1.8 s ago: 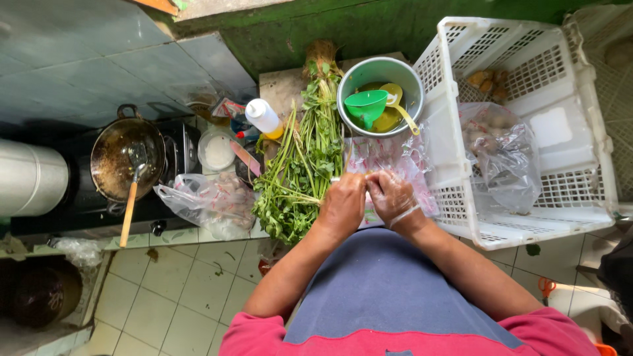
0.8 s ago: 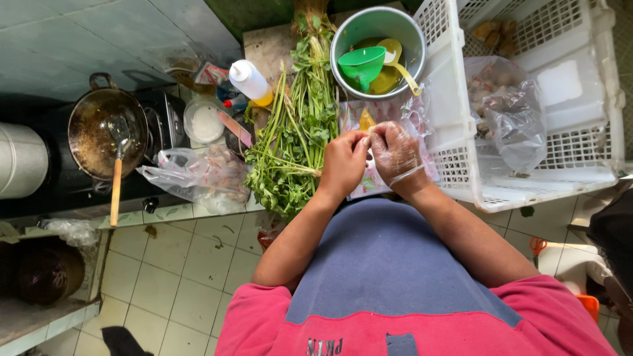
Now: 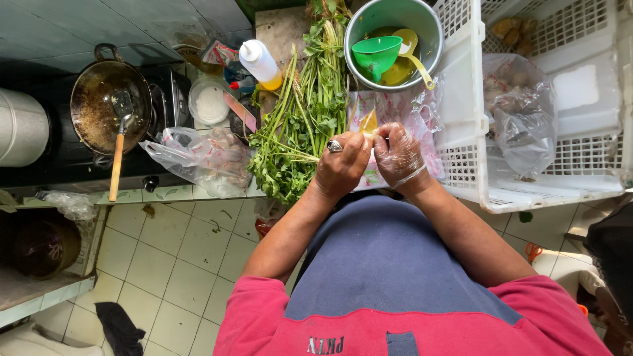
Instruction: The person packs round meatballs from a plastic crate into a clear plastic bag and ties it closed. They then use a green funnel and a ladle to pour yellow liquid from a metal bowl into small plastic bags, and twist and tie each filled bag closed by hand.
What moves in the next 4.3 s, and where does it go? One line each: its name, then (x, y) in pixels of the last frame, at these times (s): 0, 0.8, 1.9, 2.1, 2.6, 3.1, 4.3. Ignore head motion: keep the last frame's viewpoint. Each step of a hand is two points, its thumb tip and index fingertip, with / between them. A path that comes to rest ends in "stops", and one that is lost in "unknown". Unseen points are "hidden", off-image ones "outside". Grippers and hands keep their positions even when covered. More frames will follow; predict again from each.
small clear plastic bag of yellow liquid: (369, 123) (367, 114) (371, 114) (374, 120) (367, 125) (375, 136) (378, 152)
left hand: (366, 151)/(369, 135) (363, 132)/(366, 129) (365, 132)/(383, 124) (372, 135)/(388, 130) (372, 138)/(380, 136) (372, 137)/(373, 130) (375, 148)/(376, 149)
right hand: (379, 137)/(381, 133) (372, 132)/(376, 127) (387, 125)/(389, 117) (394, 125)/(390, 118) (382, 135)/(383, 128) (382, 138)/(382, 132) (380, 143)/(387, 136)

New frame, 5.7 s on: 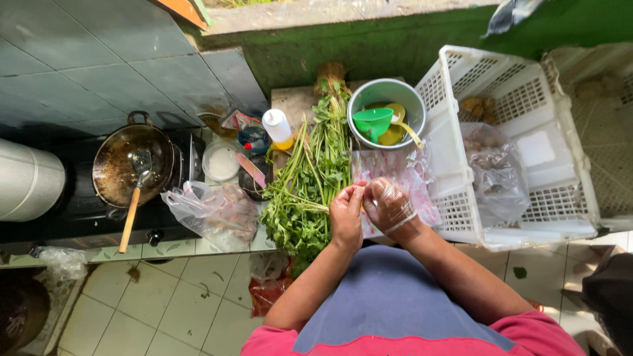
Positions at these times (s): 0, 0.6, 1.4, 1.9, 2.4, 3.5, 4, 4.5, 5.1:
small clear plastic bag of yellow liquid: (365, 191) (359, 213) (367, 168) (369, 169) (385, 192) (378, 202) (367, 199) (371, 204) (370, 189)
left hand: (360, 189)/(364, 187) (359, 195)/(363, 190) (332, 167)/(332, 163) (352, 178)/(352, 169) (381, 192)/(381, 180) (380, 200)/(380, 192) (374, 197)/(372, 191) (371, 198)/(374, 197) (373, 189)/(373, 189)
right hand: (363, 194)/(369, 193) (355, 203)/(356, 197) (384, 171)/(388, 168) (368, 166)/(370, 163) (388, 196)/(386, 184) (387, 199)/(388, 188) (376, 192)/(384, 184) (373, 194)/(378, 187) (375, 187)/(377, 181)

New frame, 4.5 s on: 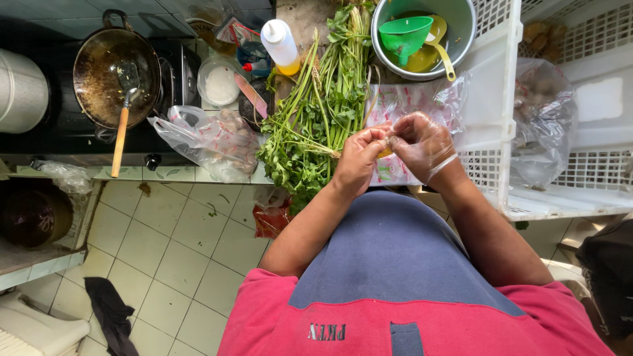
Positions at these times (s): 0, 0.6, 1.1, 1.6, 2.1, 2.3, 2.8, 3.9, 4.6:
small clear plastic bag of yellow liquid: (385, 149) (387, 133) (384, 123) (381, 117) (385, 131) hidden hidden hidden (396, 140)
left hand: (387, 142)/(390, 141) (391, 133)/(390, 133) (382, 124)/(386, 121) (381, 127)/(382, 127) (386, 133)/(388, 132) (385, 136)/(389, 127) (407, 144)/(411, 124) (390, 135)/(394, 130) (383, 127)/(386, 126)
right hand: (390, 139)/(397, 130) (394, 131)/(398, 126) (385, 126)/(389, 124) (384, 126)/(387, 124) (387, 134)/(388, 130) (390, 136)/(392, 130) (403, 140)/(400, 124) (392, 138)/(394, 124) (386, 133)/(391, 129)

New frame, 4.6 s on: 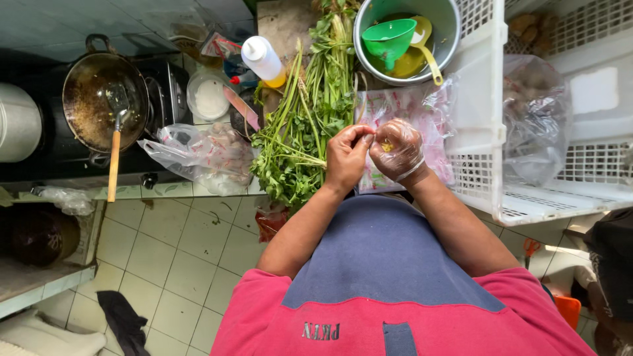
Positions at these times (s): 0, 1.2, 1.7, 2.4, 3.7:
small clear plastic bag of yellow liquid: (386, 146) (399, 142) (391, 141) (380, 140) (390, 149)
left hand: (371, 134)/(374, 133) (382, 136)/(388, 130) (383, 135)/(387, 130) (392, 138)/(395, 128) (395, 127)/(394, 128)
right hand: (375, 140)/(380, 136) (386, 136)/(388, 130) (388, 136)/(383, 128) (398, 133)/(400, 122) (400, 133)/(396, 123)

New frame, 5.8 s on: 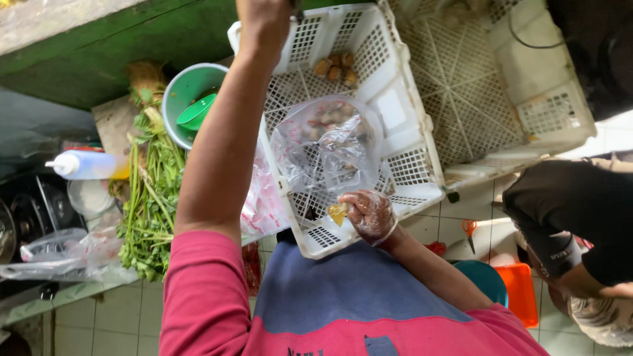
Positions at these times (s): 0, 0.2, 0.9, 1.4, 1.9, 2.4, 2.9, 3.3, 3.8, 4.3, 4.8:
small clear plastic bag of yellow liquid: (338, 213) (340, 210) (273, 192) (225, 209) (187, 228) (196, 223) (204, 219) (227, 211) (228, 218) (235, 236) (213, 241)
left hand: outside outside (270, 177)/(272, 165) (222, 194)/(226, 186) (202, 209)/(182, 211) (201, 211)/(187, 208) (204, 213)/(200, 207) (226, 208)/(218, 203) (230, 223)/(227, 212) (240, 213)/(252, 208) (218, 231)/(212, 220)
right hand: (351, 206)/(342, 198) (353, 204)/(345, 196) (271, 179)/(254, 174) (217, 196)/(203, 193) (184, 213)/(178, 213) (185, 216)/(188, 216) (204, 217)/(204, 214) (232, 207)/(233, 205) (249, 209)/(247, 213) (237, 222)/(222, 217) (212, 219)/(198, 220)

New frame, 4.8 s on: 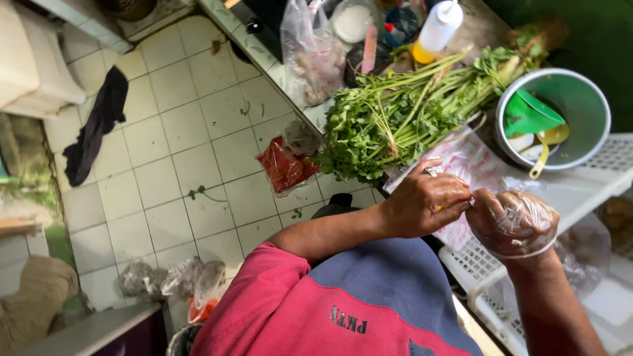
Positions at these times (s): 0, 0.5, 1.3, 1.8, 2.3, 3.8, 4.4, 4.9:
small clear plastic bag of yellow liquid: (447, 207) (466, 198) (466, 215) (463, 222) (445, 227) (419, 214) (426, 223) (418, 226)
left hand: (465, 211)/(469, 198) (469, 203)/(466, 192) (461, 213)/(473, 207) (455, 225)/(458, 220) (444, 226)/(448, 223) (421, 210)/(432, 204) (430, 223)/(439, 216) (427, 223)/(435, 218)
right hand: (474, 200)/(479, 192) (476, 191)/(479, 188) (470, 224)/(463, 225) (475, 230)/(474, 226) (454, 235)/(458, 225) (424, 221)/(415, 225) (427, 226)/(420, 227) (423, 230)/(415, 231)

